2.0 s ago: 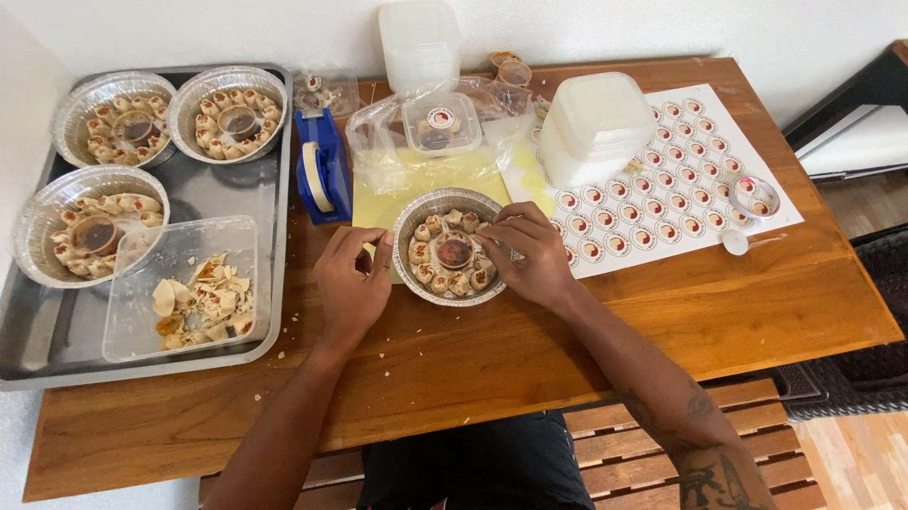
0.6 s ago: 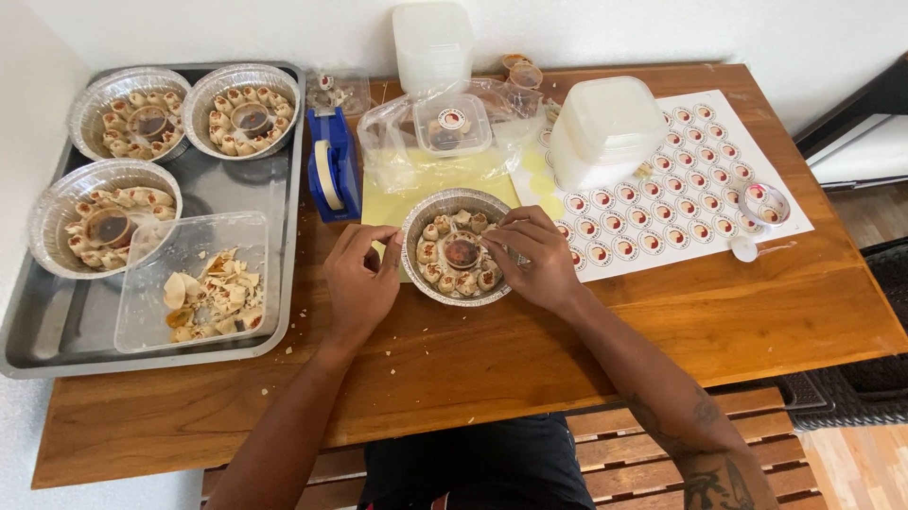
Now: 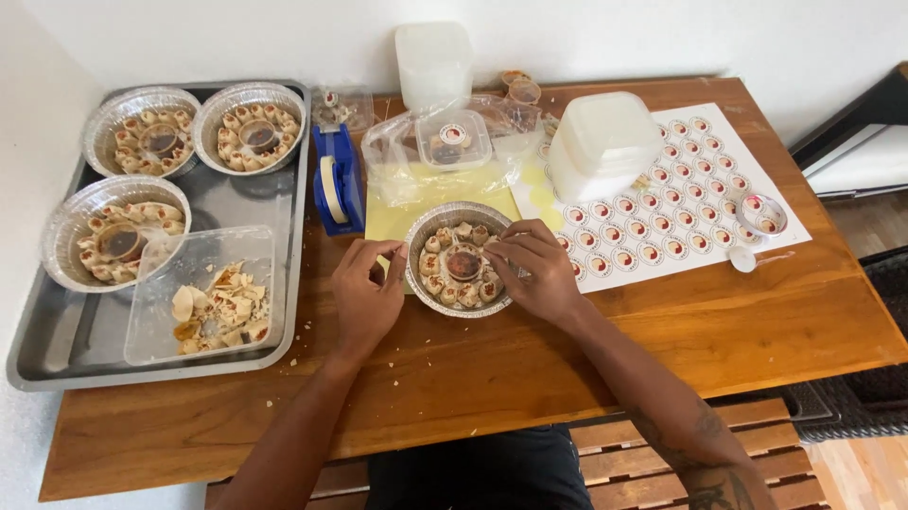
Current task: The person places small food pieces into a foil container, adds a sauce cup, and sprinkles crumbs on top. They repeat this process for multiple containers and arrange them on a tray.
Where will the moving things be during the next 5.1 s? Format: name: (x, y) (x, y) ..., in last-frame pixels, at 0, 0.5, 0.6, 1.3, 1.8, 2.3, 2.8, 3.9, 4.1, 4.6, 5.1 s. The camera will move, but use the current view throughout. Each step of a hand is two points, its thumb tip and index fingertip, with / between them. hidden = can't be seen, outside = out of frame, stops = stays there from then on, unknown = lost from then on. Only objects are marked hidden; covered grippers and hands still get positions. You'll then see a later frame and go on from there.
round foil pan of dumplings with sauce cup: (463, 259) (463, 259) (463, 259) (463, 259) (463, 259) (460, 265) (452, 267) (487, 290) stops
clear square plastic tub of food scraps: (204, 295) (204, 295) (204, 295) (204, 295) (204, 295) (204, 295) (204, 295) (188, 286) (262, 319) (393, 356) (387, 372)
left hand: (405, 247)/(404, 243) (403, 247)/(401, 245) (404, 246)/(401, 244) (402, 248)/(400, 243) (400, 246)/(396, 253) (404, 276)/(399, 225) (403, 283)/(401, 225) (265, 304)/(144, 237) (326, 349)/(223, 262) (449, 410)/(391, 327) (423, 270)/(414, 230)
right hand: (489, 253)/(485, 249) (490, 254)/(485, 251) (489, 253)/(485, 250) (490, 254)/(485, 251) (489, 256)/(485, 253) (519, 239)/(514, 216) (517, 238)/(515, 216) (515, 245)/(513, 223) (518, 245)/(508, 228) (537, 238)/(533, 216) (546, 224)/(545, 210)

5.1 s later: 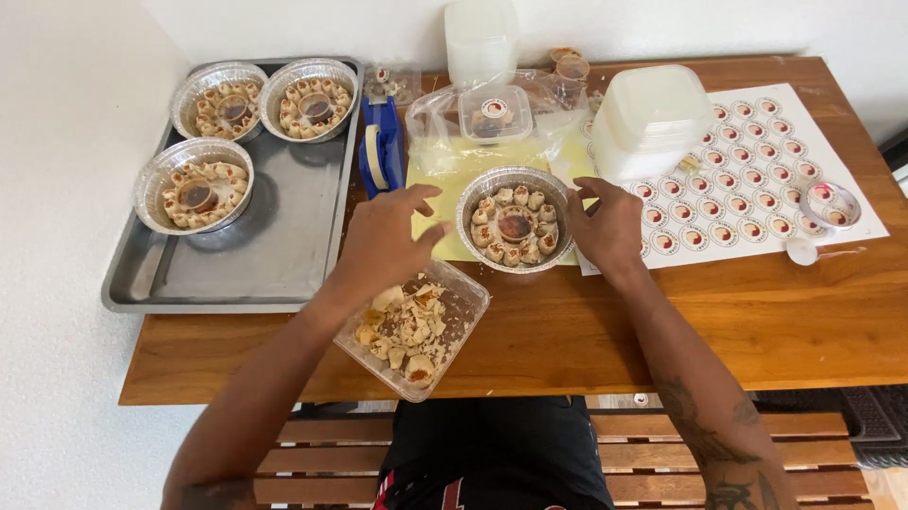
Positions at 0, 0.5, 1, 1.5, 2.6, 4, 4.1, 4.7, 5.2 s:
round foil pan of dumplings with sauce cup: (515, 220) (517, 215) (517, 213) (517, 214) (516, 215) (515, 216) (516, 215) (483, 171) (279, 142)
left hand: (446, 228)/(442, 191) (462, 201)/(460, 198) (459, 203)/(455, 209) (459, 206)/(456, 205) (464, 211)/(457, 210) (466, 204)/(459, 202) (466, 205)/(460, 201) (441, 160)/(446, 138) (235, 146)/(232, 122)
right hand: (576, 196)/(577, 182) (575, 200)/(573, 196) (575, 200)/(574, 195) (575, 198)/(576, 193) (576, 199)/(575, 193) (573, 199)/(575, 193) (573, 199)/(575, 193) (556, 164)/(556, 154) (365, 115)/(346, 113)

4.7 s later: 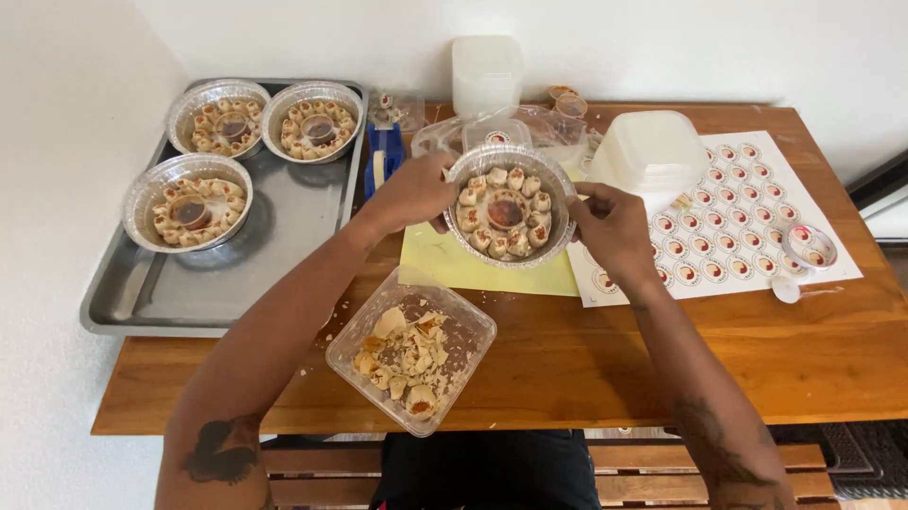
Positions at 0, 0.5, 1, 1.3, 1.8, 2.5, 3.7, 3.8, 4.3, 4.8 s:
round foil pan of dumplings with sauce cup: (508, 207) (320, 168) (286, 198) (289, 197) (292, 204) (283, 223) (277, 268) stops
clear square plastic tub of food scraps: (411, 350) (411, 350) (411, 350) (411, 350) (411, 350) (411, 350) (421, 349) (428, 351) (506, 288) (555, 248)
left hand: (459, 192)/(461, 170) (252, 169)/(249, 144) (224, 219)/(211, 195) (223, 219)/(212, 193) (224, 216)/(227, 203) (224, 246)/(210, 221) (388, 288)/(398, 263) (392, 286)/(410, 262) (452, 247)/(467, 219) (480, 245)/(480, 220)
right hand: (570, 201)/(568, 191) (386, 145)/(366, 142) (342, 157)/(344, 161) (342, 155)/(349, 157) (338, 164)/(346, 159) (338, 186)/(349, 194) (464, 306)/(457, 288) (479, 317)/(464, 305) (561, 245)/(542, 235) (600, 235)/(599, 201)

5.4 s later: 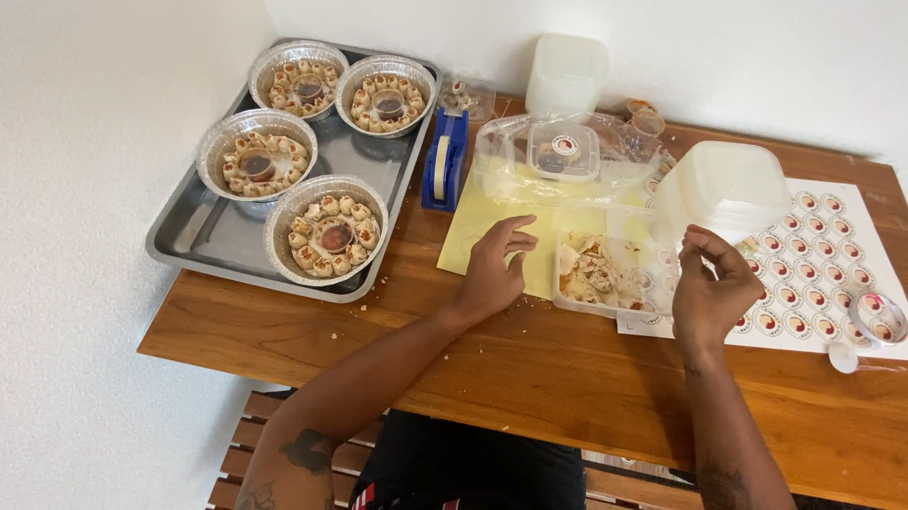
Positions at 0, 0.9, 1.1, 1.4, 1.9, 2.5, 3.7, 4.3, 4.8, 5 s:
left hand: (518, 258)/(534, 221) (538, 273)/(543, 275) (528, 272)/(537, 271) (533, 288)/(526, 287) (529, 291)/(514, 294) (532, 298)/(525, 303) (532, 300)/(525, 301) stops
right hand: (694, 247)/(688, 234) (524, 190)/(513, 171) (426, 120)/(414, 110) (358, 64)/(335, 67) (358, 64)/(354, 69) (388, 58)/(389, 75) (401, 64)/(404, 52) (395, 78)/(400, 97) (376, 94)/(378, 109) (390, 101)/(388, 117)

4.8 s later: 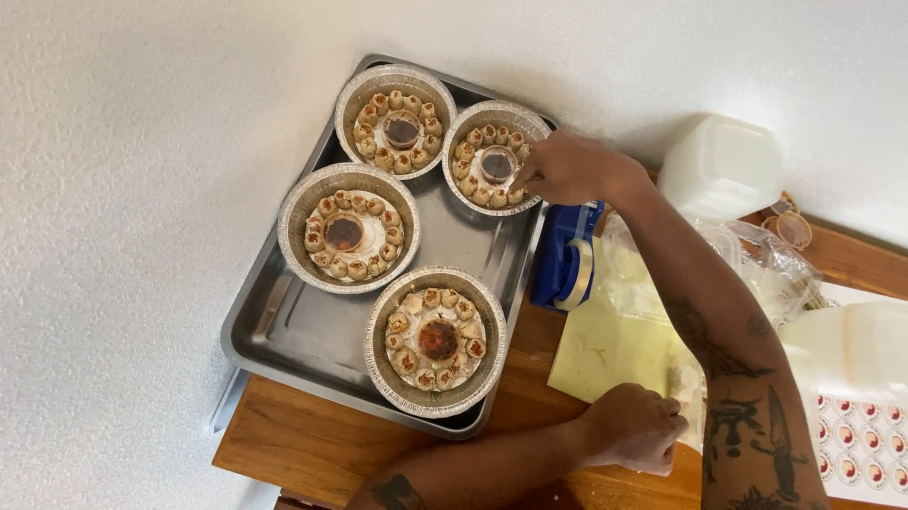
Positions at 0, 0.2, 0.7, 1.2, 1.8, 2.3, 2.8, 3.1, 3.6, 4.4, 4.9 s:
left hand: (663, 444)/(658, 435) (662, 444)/(657, 435) (663, 441)/(654, 435) (667, 443)/(662, 432) (663, 441)/(654, 440) (664, 440)/(644, 445) (679, 443)/(651, 439) stops
right hand: (522, 183)/(515, 194) (533, 188)/(520, 199) (513, 195)/(549, 190) (508, 183)/(480, 182) (499, 170)/(473, 175) (479, 137)/(458, 137) (434, 136)/(409, 149) (438, 155)/(443, 165) (438, 146)/(419, 154) (462, 111)/(443, 117) (460, 105)/(444, 107)

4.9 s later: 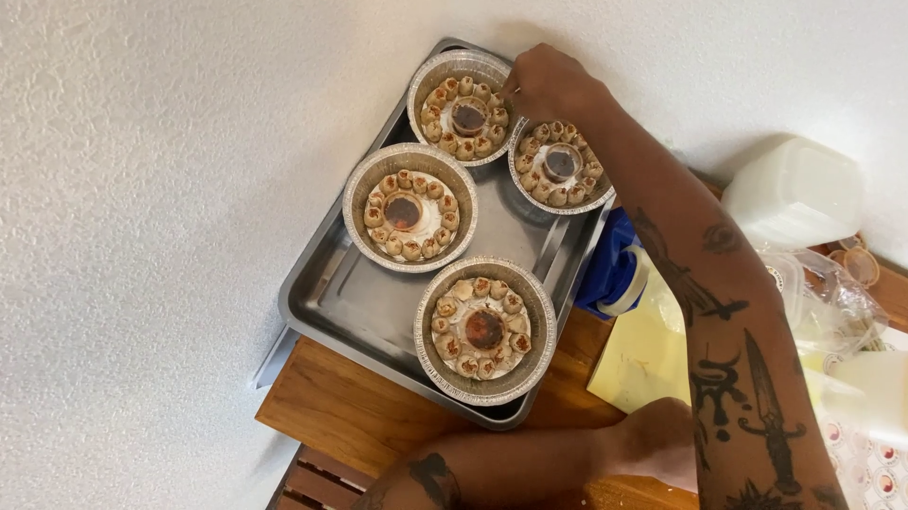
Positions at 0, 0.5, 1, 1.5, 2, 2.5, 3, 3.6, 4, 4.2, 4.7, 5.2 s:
left hand: (715, 460)/(688, 455) (708, 446)/(689, 455) (701, 442)/(682, 450) (704, 438)/(686, 452) (707, 436)/(690, 451) (704, 439)/(684, 453) (703, 455)/(683, 450) (714, 463)/(687, 456) (711, 456)/(687, 455) (712, 454)/(687, 457) (710, 459)/(690, 463) (702, 456)/(684, 459)
right hand: (527, 96)/(509, 97) (528, 93)/(495, 83) (503, 94)/(472, 75) (492, 99)/(451, 74) (461, 107)/(430, 99) (465, 118)/(431, 126) (473, 123)/(441, 138) (464, 143)/(432, 152) (433, 166)/(399, 169) (437, 163)/(405, 169) (441, 172)/(427, 184) (448, 181)/(443, 194)

